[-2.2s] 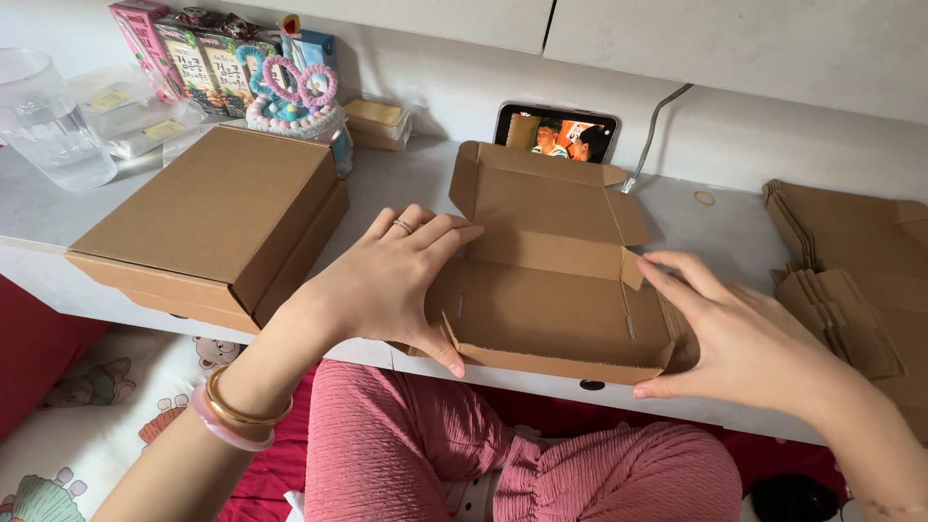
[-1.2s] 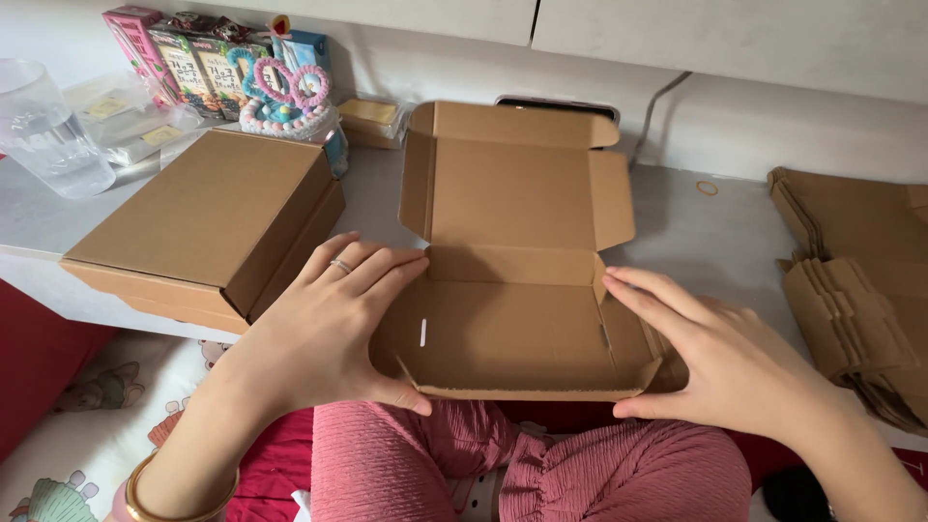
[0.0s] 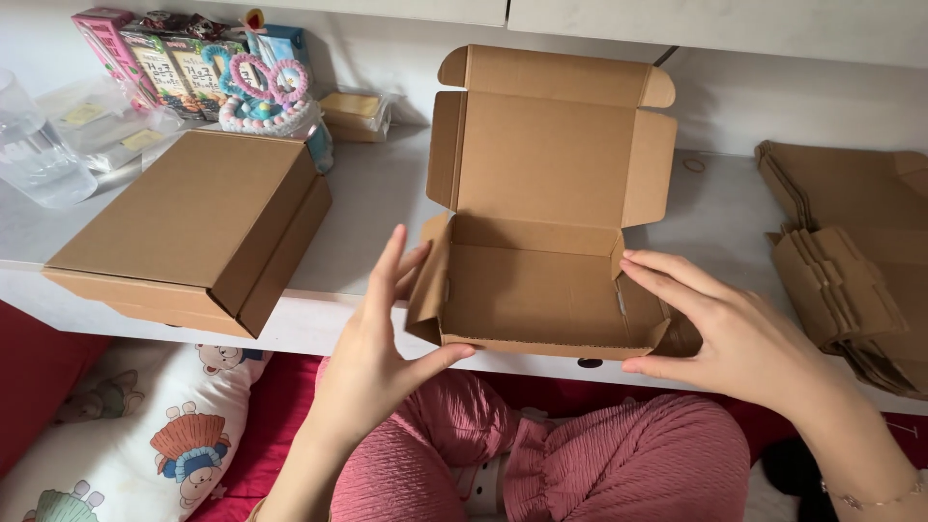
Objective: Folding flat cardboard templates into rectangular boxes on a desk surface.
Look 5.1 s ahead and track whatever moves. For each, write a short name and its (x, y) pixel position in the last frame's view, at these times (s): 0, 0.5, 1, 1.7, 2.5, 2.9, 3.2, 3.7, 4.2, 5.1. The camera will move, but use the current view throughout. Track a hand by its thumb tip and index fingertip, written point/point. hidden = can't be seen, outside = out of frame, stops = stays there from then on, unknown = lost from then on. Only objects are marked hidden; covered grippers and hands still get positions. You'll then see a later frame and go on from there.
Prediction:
left hand: (469, 352)/(399, 232) (488, 356)/(457, 274) (481, 355)/(451, 281) (485, 351)/(445, 291) (485, 350)/(444, 289) (488, 349)/(443, 286) (486, 351)/(443, 287) (487, 349)/(440, 289) (475, 346)/(449, 277) (479, 348)/(449, 197)
right hand: (627, 372)/(623, 265) (628, 368)/(620, 266) (624, 363)/(618, 266) (687, 358)/(720, 277) (634, 353)/(653, 273) (647, 348)/(646, 305) (610, 350)/(611, 299) (593, 353)/(621, 308) (578, 305)/(601, 260) (569, 254)/(574, 227)

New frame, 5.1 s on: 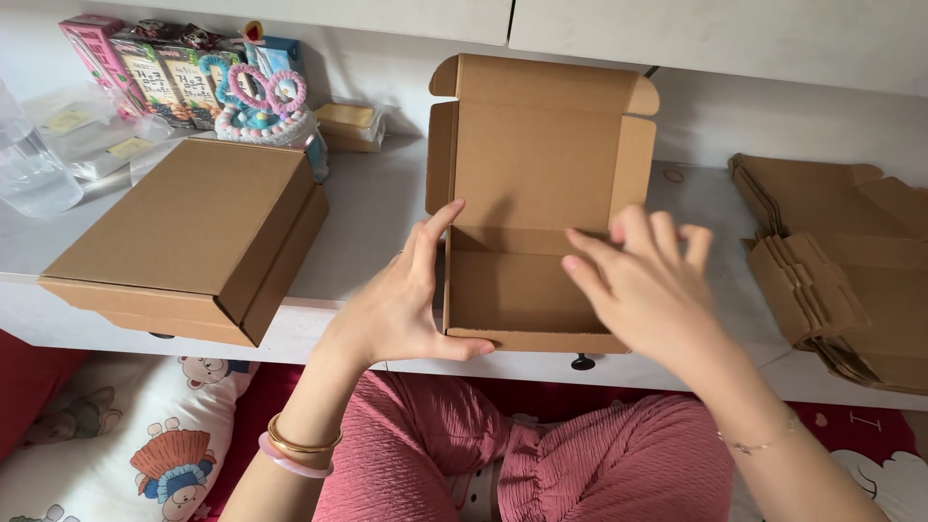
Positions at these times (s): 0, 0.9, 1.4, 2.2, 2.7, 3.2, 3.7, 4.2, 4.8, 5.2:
brown cardboard mailer box: (531, 249) (548, 280) (549, 293) (575, 263) (579, 253) (577, 261) (579, 266) (587, 267) (567, 282) (615, 278)
left hand: (489, 352)/(458, 205) (487, 357)/(451, 243) (483, 352)/(450, 266) (518, 291)/(435, 198) (517, 278)/(455, 197) (516, 284)/(471, 221) (512, 288)/(477, 242) (583, 315)/(561, 273) (613, 327)/(625, 283) (513, 301)/(523, 265)
right hand: (571, 260)/(573, 234) (624, 297)/(649, 296) (606, 364)/(651, 285) (646, 300)/(690, 243) (652, 291)/(703, 224) (651, 295)/(705, 235) (656, 285)/(685, 267) (655, 294)/(682, 292) (655, 320)/(681, 317) (690, 314)/(736, 320)

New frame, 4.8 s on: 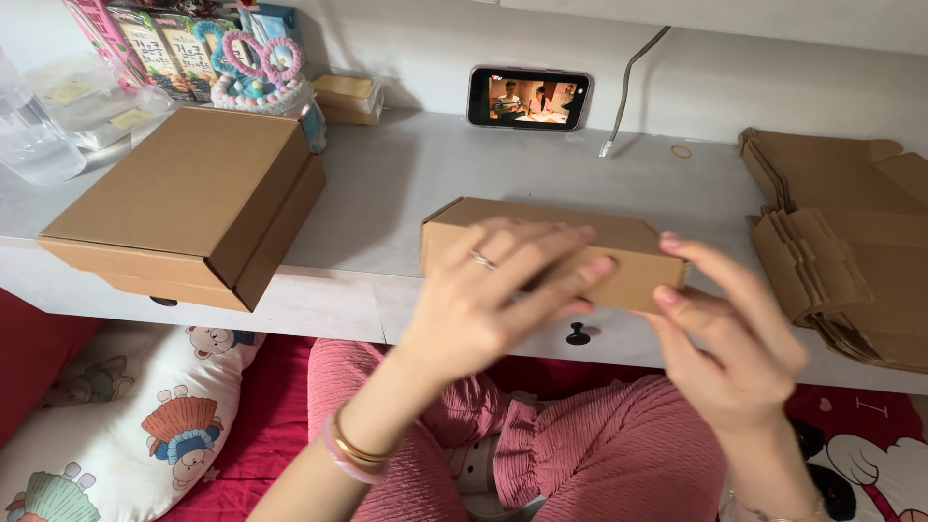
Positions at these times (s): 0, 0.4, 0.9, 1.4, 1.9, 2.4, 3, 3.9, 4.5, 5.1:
brown cardboard mailer box: (551, 254) (600, 250) (572, 254) (550, 253) (632, 282) (489, 227) (592, 260) (532, 246) (599, 277) (302, 195)
left hand: (597, 300)/(607, 253) (493, 271)/(502, 233) (579, 315)/(581, 282) (611, 337)/(660, 309) (550, 319)/(568, 273) (602, 312)/(638, 284) (523, 277)/(541, 239) (606, 335)/(663, 313) (526, 306)/(533, 242) (256, 269)/(190, 266)
right hand: (641, 294)/(665, 290) (679, 289)/(724, 295) (659, 276)/(669, 298) (637, 289)/(633, 277) (668, 278)/(695, 265) (607, 298)/(613, 282) (689, 310)/(715, 354) (604, 304)/(609, 286) (664, 302)/(672, 332) (617, 308)/(632, 299)

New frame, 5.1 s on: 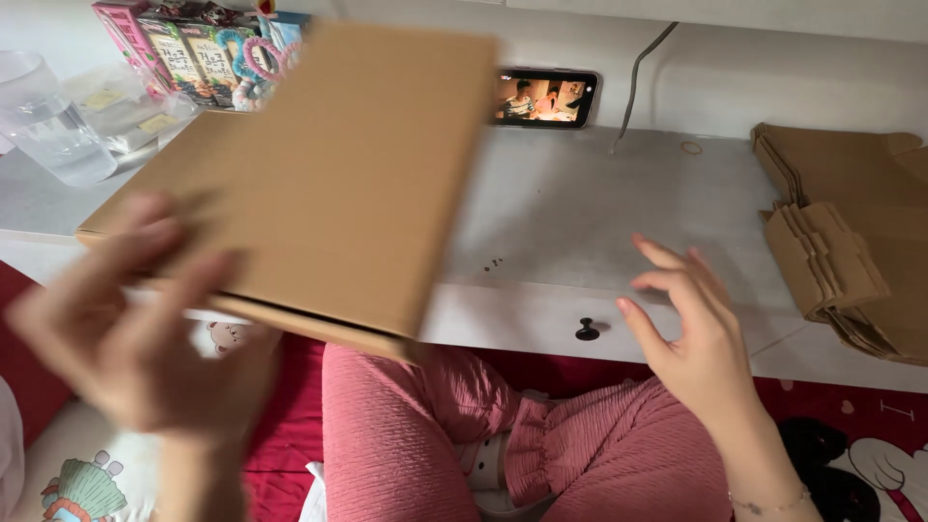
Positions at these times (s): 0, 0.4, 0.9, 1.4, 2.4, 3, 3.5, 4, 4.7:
brown cardboard mailer box: (312, 188) (129, 167) (129, 180) (110, 170) (127, 159) (263, 69) stops
flat brown cardboard box template: (861, 225) (861, 225) (861, 225) (861, 225) (861, 225) (861, 225) (861, 225) (861, 225) (914, 246)
left hand: (270, 260)/(208, 255) (85, 254)/(6, 235) (84, 236)/(48, 199) (92, 249)/(63, 186) (172, 266)/(28, 179) (278, 265)/(93, 191) (390, 300)/(283, 229) (475, 291)/(460, 229) (491, 305)/(482, 247)
right hand: (622, 304)/(637, 295) (631, 304)/(635, 266) (628, 299)/(633, 264) (635, 296)/(637, 265) (635, 303)/(643, 266) (635, 304)/(638, 268) (634, 317)/(640, 273) outside outside

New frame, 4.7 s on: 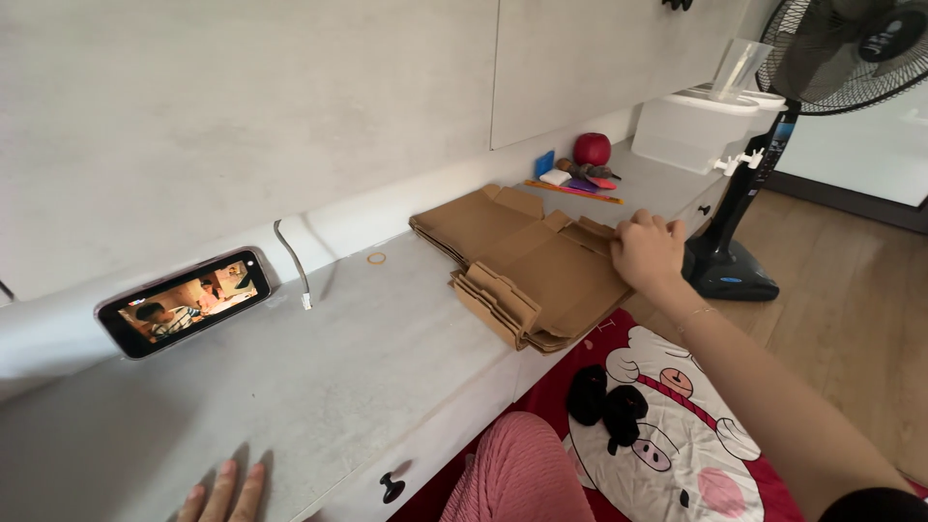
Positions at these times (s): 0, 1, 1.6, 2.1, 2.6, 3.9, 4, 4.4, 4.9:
flat brown cardboard box template: (534, 258) (562, 232) (618, 224) (449, 377) (328, 440) (303, 436) (296, 443) (308, 446) (300, 455)
left hand: (304, 509)/(253, 458) (306, 494)/(265, 449) outside outside outside (337, 477)/(253, 440) (331, 493)/(241, 449) outside/(196, 479) (269, 432)/(183, 353)
right hand: (618, 244)/(621, 240) (647, 213)/(649, 206) (694, 237)/(685, 233) (571, 330)/(562, 323) (485, 411)/(478, 406) (339, 484)/(300, 429) (336, 485)/(309, 418) (400, 425)/(379, 365) (365, 372)/(332, 310)

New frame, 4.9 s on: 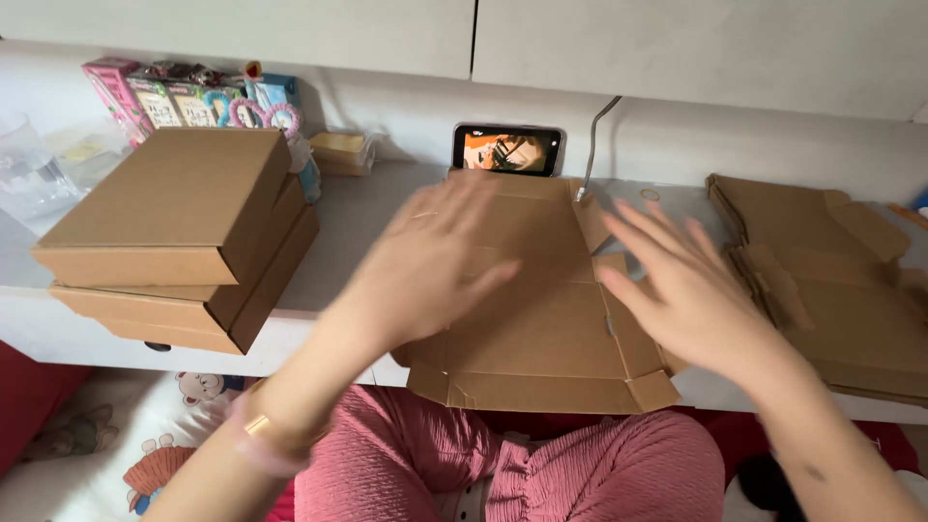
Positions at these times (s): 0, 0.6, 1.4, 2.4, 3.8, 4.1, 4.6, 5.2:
left hand: (519, 267)/(497, 181) (532, 256)/(499, 225) (450, 281)/(429, 236) (524, 222)/(504, 195) (449, 242)/(437, 209) stops
right hand: (603, 274)/(603, 212) (535, 261)/(528, 227) (622, 275)/(614, 247) (529, 226)/(526, 198) (640, 266)/(629, 236) (595, 202)/(580, 193) (485, 209)/(459, 202) (606, 231)/(573, 208)

